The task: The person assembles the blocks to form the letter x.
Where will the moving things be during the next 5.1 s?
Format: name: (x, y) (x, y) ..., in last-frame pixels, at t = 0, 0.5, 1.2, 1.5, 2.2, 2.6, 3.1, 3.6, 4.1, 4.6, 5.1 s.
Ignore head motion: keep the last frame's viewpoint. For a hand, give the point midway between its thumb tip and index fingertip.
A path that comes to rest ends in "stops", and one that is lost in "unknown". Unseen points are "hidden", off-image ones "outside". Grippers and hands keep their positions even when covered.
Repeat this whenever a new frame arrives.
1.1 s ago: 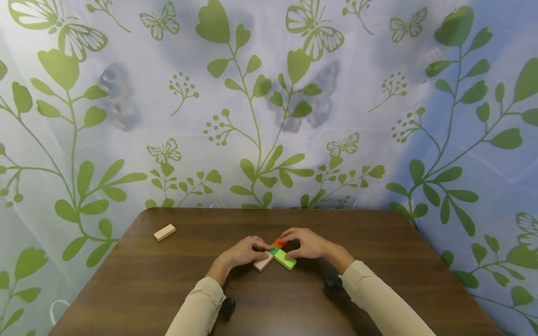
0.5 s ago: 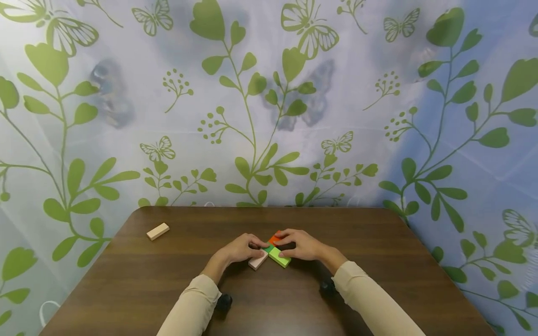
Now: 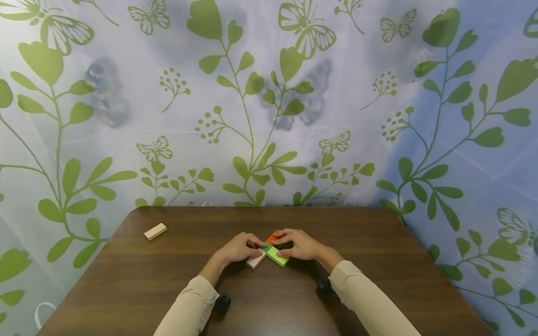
light natural wooden block: (156, 231) (156, 231) (156, 231) (156, 231) (156, 231) (156, 231) (156, 232) (157, 232) (159, 233) (168, 230) (178, 230)
left hand: (268, 252) (267, 249) (239, 242) (223, 237) (169, 236) (157, 233) (157, 234) (156, 236) (157, 236) (166, 235) (176, 234)

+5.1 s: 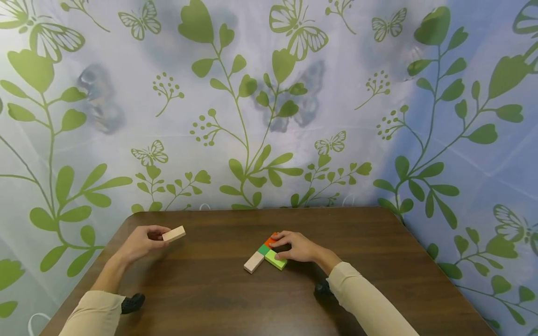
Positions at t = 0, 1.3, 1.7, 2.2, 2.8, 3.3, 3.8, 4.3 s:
light natural wooden block: (174, 234) (208, 232) (216, 236) (231, 237) (242, 241) (250, 243) stops
left hand: (172, 239) (206, 235) (215, 238) (230, 239) (241, 242) (249, 242) (253, 243) (255, 243)

